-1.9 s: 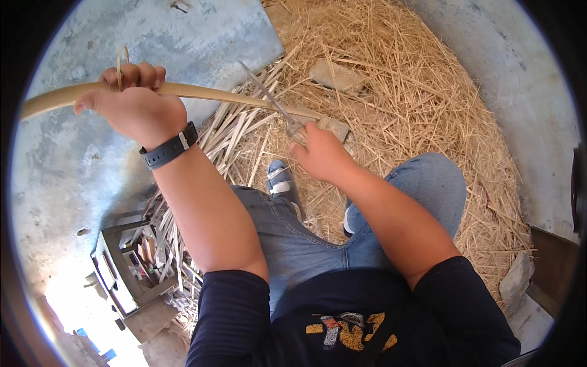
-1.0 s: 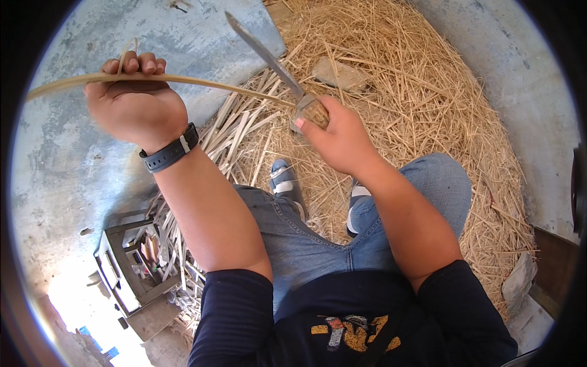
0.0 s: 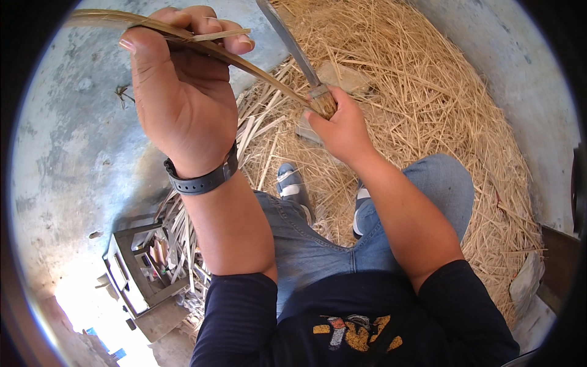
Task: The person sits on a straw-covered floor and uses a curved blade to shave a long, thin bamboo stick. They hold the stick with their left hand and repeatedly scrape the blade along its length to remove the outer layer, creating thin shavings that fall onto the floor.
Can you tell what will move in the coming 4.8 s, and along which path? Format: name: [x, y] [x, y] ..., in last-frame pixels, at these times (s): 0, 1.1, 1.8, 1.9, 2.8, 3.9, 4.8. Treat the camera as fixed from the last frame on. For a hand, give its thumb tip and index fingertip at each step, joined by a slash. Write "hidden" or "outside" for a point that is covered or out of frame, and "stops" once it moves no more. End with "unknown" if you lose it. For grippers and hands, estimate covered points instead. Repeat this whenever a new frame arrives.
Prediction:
long bamboo strip: [202, 47] [196, 51] [221, 42] [226, 39] [233, 37] [188, 64] [195, 49]
curved blade with wooden handle: [305, 64] [312, 59] [319, 56] [319, 54] [325, 52] [359, 98] [352, 99]
left hand: [114, 66]/[174, 20] [107, 76]/[178, 27] [292, 65]/[284, 40] [296, 61]/[282, 34] [312, 81]/[309, 56] [261, 66]/[247, 53] [272, 54]/[256, 42]
right hand: [307, 114]/[315, 95] [309, 105]/[317, 90] [311, 97]/[319, 90] [311, 98]/[319, 90] [315, 95]/[324, 86] [400, 140]/[404, 120] [395, 142]/[400, 120]

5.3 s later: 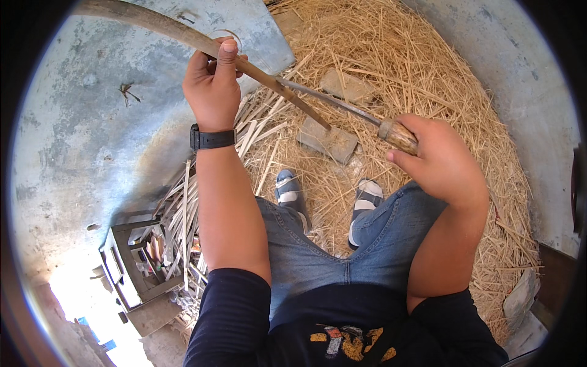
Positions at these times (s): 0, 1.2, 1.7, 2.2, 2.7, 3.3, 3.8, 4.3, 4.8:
long bamboo strip: [202, 42] [188, 44] [194, 51] [205, 87] [200, 96] [195, 96] [192, 100] [189, 109] [204, 97]
curved blade with wooden handle: [353, 110] [314, 107] [319, 115] [292, 115] [282, 114] [281, 114] [282, 121] [274, 123] [265, 116]
left hand: [231, 42]/[230, 40] [211, 38]/[179, 36] [125, 54]/[154, 31] [98, 86]/[162, 50] [94, 98]/[151, 84] [98, 101]/[145, 87] [97, 107]/[141, 90] [93, 114]/[136, 103] [101, 86]/[142, 82]
right hand: [392, 154]/[403, 138] [343, 146]/[358, 139] [343, 149]/[357, 140] [322, 157]/[335, 146] [305, 159]/[320, 147] [298, 162]/[314, 148] [295, 164]/[309, 149] [295, 163]/[303, 147] [296, 164]/[302, 148]

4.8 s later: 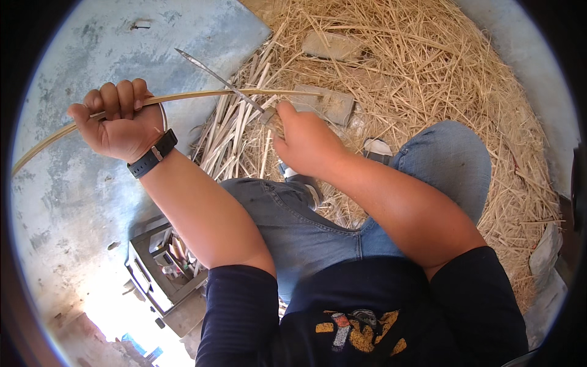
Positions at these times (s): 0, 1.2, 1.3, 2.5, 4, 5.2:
long bamboo strip: [165, 98] [144, 128] [140, 131] [108, 268] [84, 140] [337, 26]
curved blade with wooden handle: [243, 96] [223, 88] [224, 82] [173, 162] [205, 46] outside
left hand: [66, 128]/[101, 107] [45, 208]/[59, 199] [43, 222]/[56, 212] [92, 338]/[90, 325] unknown
right hand: [286, 139]/[290, 121] [275, 129]/[278, 110] [274, 125]/[279, 104] [254, 161]/[242, 137] [260, 117]/[255, 87] outside

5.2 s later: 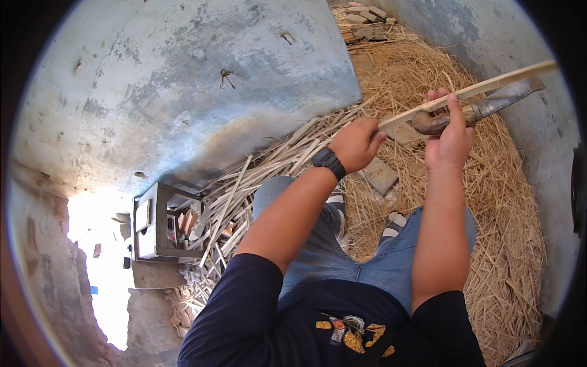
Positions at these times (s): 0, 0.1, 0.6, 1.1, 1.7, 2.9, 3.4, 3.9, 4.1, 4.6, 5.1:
long bamboo strip: [408, 115] [405, 104] [319, 95] [306, 104] [304, 111] [309, 118] [306, 114] [310, 114] [316, 122] [315, 127] [299, 118]
curved blade with wooden handle: [484, 108] [492, 112] [391, 96] [311, 117] [332, 106] [347, 120] [312, 111] [319, 109] [293, 150] [296, 143] [340, 104]
left hand: [386, 136]/[377, 128] [378, 125]/[369, 118] [269, 141]/[256, 151] [247, 170]/[237, 178] [242, 179]/[231, 187] [244, 187]/[234, 194] [238, 189]/[230, 196] [252, 182]/[242, 191] [256, 183]/[244, 189] [251, 181]/[237, 181] [233, 180]/[221, 180]
right hand: [450, 94]/[456, 93] [458, 100]/[467, 104] [380, 119]/[391, 109] [354, 149]/[357, 138] [362, 138]/[365, 130] [358, 145]/[361, 133] [351, 150]/[353, 138] [350, 153]/[353, 139] [344, 162]/[346, 148] [345, 160]/[350, 146] [368, 139]/[375, 129]

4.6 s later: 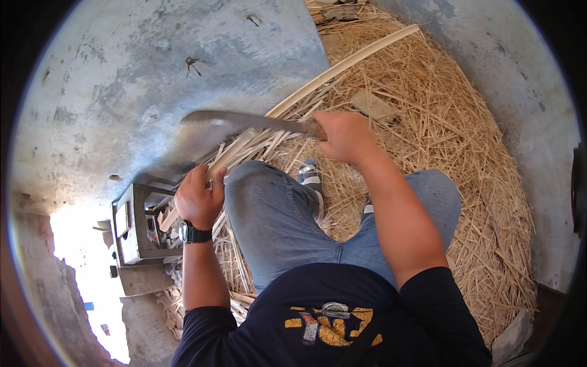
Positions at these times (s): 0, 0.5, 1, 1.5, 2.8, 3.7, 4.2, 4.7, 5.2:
long bamboo strip: [284, 106] [267, 98] [278, 109] [272, 106] [275, 99] [274, 83] [284, 94] [283, 100] [281, 95]
curved blade with wooden handle: [266, 123] [309, 80] [333, 64] [362, 49] [275, 97] [276, 89] [299, 79] [311, 66] [319, 60]
left hand: [221, 168]/[208, 169] [203, 169]/[191, 170] [207, 181]/[197, 190] [191, 192]/[184, 201] [210, 183]/[204, 192] [245, 152]/[224, 158] [237, 168]/[214, 178] [211, 186]/[194, 196] [210, 178]/[197, 192]
right hand: [318, 137]/[322, 122] [341, 114]/[348, 103] [345, 109]/[346, 94] [359, 95]/[365, 85] [319, 128]/[320, 115] [324, 126]/[323, 114] [327, 121]/[331, 106] [334, 112]/[339, 104] [337, 106]/[340, 95]

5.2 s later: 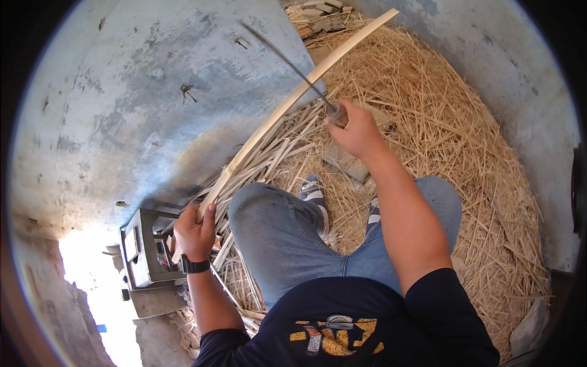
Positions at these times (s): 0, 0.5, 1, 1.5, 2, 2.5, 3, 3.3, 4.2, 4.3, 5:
long bamboo strip: [273, 117] [265, 112] [259, 107] [252, 111] [265, 114] [271, 116] [274, 125] [272, 98] [279, 98] [272, 90] [294, 93]
curved blade with wooden handle: [305, 80] [304, 76] [291, 90] [272, 115] [279, 98] [260, 141] [270, 120] [271, 89] [275, 124] [358, 81] [278, 122]
left hand: [213, 204]/[201, 218] [202, 202]/[191, 213] [200, 198]/[185, 206] [204, 195]/[195, 205] [201, 203]/[195, 214] [213, 203]/[201, 215] [217, 205]/[204, 212] [231, 165]/[216, 173] [233, 153]/[227, 157] [232, 151]/[226, 157] [263, 134]/[253, 145]
right hand: [328, 123]/[330, 112] [332, 120]/[336, 109] [335, 129]/[337, 116] [326, 141]/[323, 127] [318, 137]/[319, 124] [315, 150]/[313, 138] [319, 144]/[321, 130] [329, 108]/[329, 97] [333, 121]/[326, 106] [354, 99]/[350, 85] [330, 125]/[329, 112]

